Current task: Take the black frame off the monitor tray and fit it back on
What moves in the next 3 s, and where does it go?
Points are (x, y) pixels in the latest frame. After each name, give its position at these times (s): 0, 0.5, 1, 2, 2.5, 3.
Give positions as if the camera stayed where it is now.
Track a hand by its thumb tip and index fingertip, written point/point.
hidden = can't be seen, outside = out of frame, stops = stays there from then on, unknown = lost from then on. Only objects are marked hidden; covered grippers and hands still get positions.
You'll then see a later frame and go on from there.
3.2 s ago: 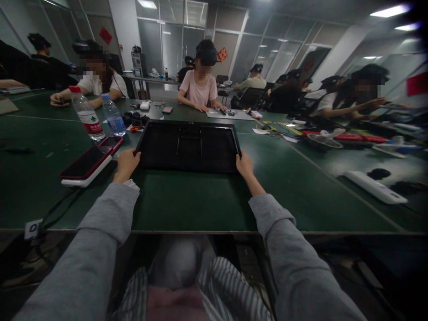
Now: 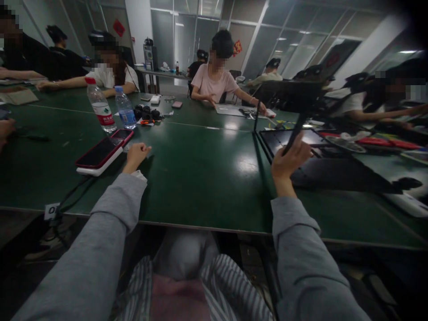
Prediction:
black rectangular monitor frame: (284, 120) (208, 124) (199, 144) (200, 151) (202, 149) (205, 149)
left hand: (150, 149)/(143, 152) (153, 136)/(147, 134) (150, 147)/(150, 145) (154, 149)/(151, 148) unknown
right hand: (285, 150)/(303, 136) (263, 145)/(276, 135) (246, 157)/(247, 150) (249, 157)/(249, 152) (250, 163)/(249, 153) (254, 162)/(252, 155)

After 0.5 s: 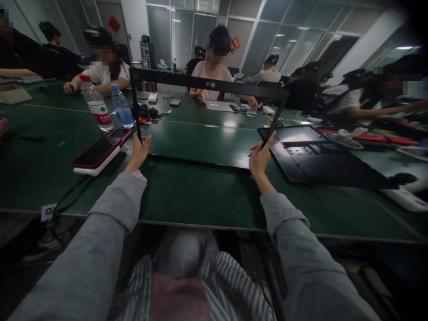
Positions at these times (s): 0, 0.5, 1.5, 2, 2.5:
black rectangular monitor frame: (206, 122) (198, 142) (198, 149) (201, 148) (204, 147)
left hand: (151, 135)/(145, 133) (148, 147)/(148, 144) (152, 148)/(149, 147) unknown
right hand: (261, 143)/(274, 132) (244, 155)/(246, 148) (248, 155)/(248, 150) (249, 161)/(248, 151) (253, 160)/(251, 153)

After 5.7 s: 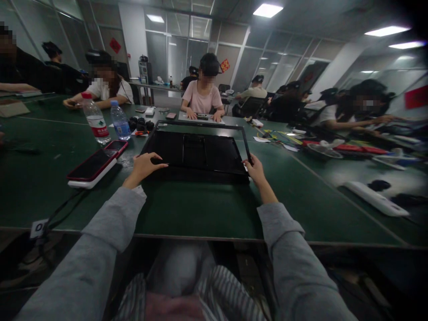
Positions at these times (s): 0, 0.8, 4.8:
black rectangular monitor frame: (197, 147) (194, 155) (259, 151)
black plastic monitor tray: (195, 154) (195, 154) (259, 152)
left hand: (167, 165)/(160, 162) (165, 168)/(156, 171) (140, 157)/(131, 158)

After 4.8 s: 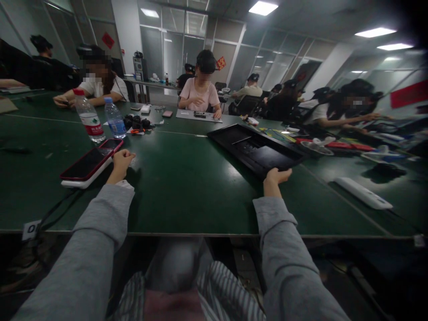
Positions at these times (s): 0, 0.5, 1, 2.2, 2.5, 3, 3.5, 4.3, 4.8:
black rectangular monitor frame: (254, 149) (283, 156) hidden (189, 155) (189, 158) (193, 159) (195, 157) (199, 142) (191, 119)
black plastic monitor tray: (254, 150) (283, 157) (282, 157) (282, 157) (282, 157) (282, 157) (282, 157) (281, 156) (279, 155)
left hand: (136, 156)/(127, 157) (137, 155)/(128, 157) (136, 156)/(129, 158) (143, 159)/(141, 158) (143, 160)/(141, 160) (162, 163)/(157, 159) (167, 172)/(159, 169) (162, 160)/(155, 160) (157, 149)/(151, 153)
right hand: (276, 169)/(290, 166) (290, 177)/(310, 178) unknown

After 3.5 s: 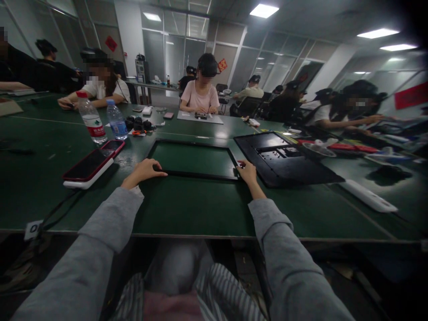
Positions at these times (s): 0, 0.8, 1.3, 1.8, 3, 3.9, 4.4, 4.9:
black rectangular monitor frame: (195, 159) (199, 144) (192, 121) (188, 109) (192, 150) stops
black plastic monitor tray: (283, 160) (281, 158) (280, 157) (245, 153) (192, 153) stops
left hand: (167, 174)/(160, 170) (163, 162)/(156, 162) (158, 150)/(152, 155) (154, 147)/(148, 152) (161, 168)/(155, 166) (151, 156)/(146, 151) (146, 154)/(146, 157) (146, 155)/(144, 156)

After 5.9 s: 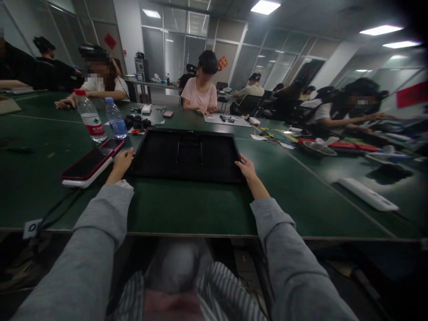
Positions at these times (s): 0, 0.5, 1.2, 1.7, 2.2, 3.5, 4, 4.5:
black rectangular monitor frame: (187, 154) (233, 148) (299, 162) (310, 150) hidden (188, 158) stops
black plastic monitor tray: (187, 155) (233, 148) (299, 163) stops
left hand: (133, 149)/(135, 156) (134, 152)/(136, 156) (134, 153)/(136, 156) (135, 153)/(137, 155) (136, 150)/(135, 146) (143, 159)/(140, 161) (142, 159)/(137, 157) (161, 177)/(157, 168)
right hand: (234, 161)/(234, 152) (262, 164)/(266, 158) (299, 185)/(322, 190) (286, 162)/(304, 152) unknown

